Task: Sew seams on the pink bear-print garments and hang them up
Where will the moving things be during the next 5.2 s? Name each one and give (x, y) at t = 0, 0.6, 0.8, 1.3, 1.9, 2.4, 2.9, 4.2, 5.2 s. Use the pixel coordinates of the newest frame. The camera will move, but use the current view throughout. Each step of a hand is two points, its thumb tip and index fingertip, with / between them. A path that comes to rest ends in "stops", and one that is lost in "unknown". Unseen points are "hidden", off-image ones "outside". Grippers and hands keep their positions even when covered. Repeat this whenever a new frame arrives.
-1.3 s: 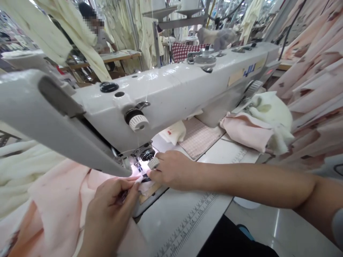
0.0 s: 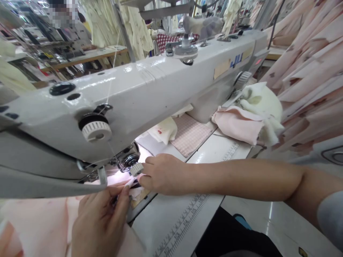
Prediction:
pink bear-print garment: (40, 227) (37, 231) (39, 231) (42, 230) (30, 234) (29, 240) (26, 237) hidden outside
red thread snips: (136, 184) (138, 181) (138, 181) (136, 184) (161, 169) (181, 156) stops
left hand: (125, 192)/(125, 191) (125, 192)/(125, 190) (125, 191)/(124, 191) (131, 189)/(129, 190) (138, 199)/(138, 198) (129, 194)/(135, 192) (125, 188)/(133, 184) unknown
right hand: (147, 178)/(149, 180) (151, 176)/(150, 178) (150, 176)/(150, 178) (144, 182)/(144, 182) (162, 167)/(156, 167) (146, 187)/(146, 190) (149, 181)/(145, 185) (150, 159)/(149, 163) (138, 195)/(132, 186)

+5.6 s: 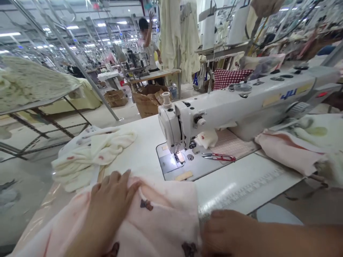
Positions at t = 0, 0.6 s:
pink bear-print garment: (139, 221) (123, 222)
right hand: outside (204, 214)/(193, 206)

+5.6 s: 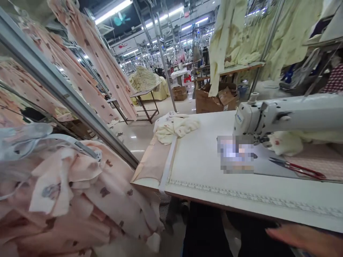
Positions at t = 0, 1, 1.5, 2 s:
pink bear-print garment: (75, 193) (87, 177) (119, 188) (195, 163)

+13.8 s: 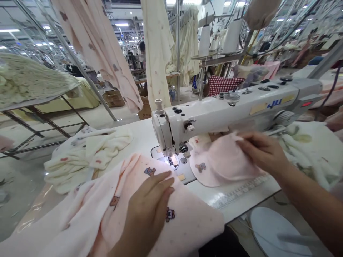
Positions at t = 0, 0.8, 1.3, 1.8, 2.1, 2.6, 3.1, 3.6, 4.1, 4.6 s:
pink bear-print garment: (121, 211) (121, 211) (107, 216) (115, 194) (118, 189) (123, 186) (130, 180) (133, 179) (126, 175) (122, 165)
plain-faced pink pocket piece: (233, 158) (193, 187) (169, 214) (167, 205) (170, 208) (177, 209) (154, 195) (153, 194) (159, 197) (153, 186)
left hand: (170, 191)/(175, 180) (150, 182)/(149, 183) (159, 178)/(161, 181) (162, 164)/(165, 167) (165, 163)/(167, 167) (174, 180)/(174, 166) (190, 202)/(193, 197) (196, 211)/(191, 188) (167, 176)/(166, 162) (158, 157)/(157, 150)
right hand: (236, 142)/(231, 142) (234, 183)/(234, 186) (206, 256)/outside (209, 222)/(209, 226) (210, 217)/(207, 218) (210, 215)/(205, 215) (213, 212)/(210, 211) (216, 216)/(212, 210) (183, 189)/(182, 187) (173, 174)/(173, 174)

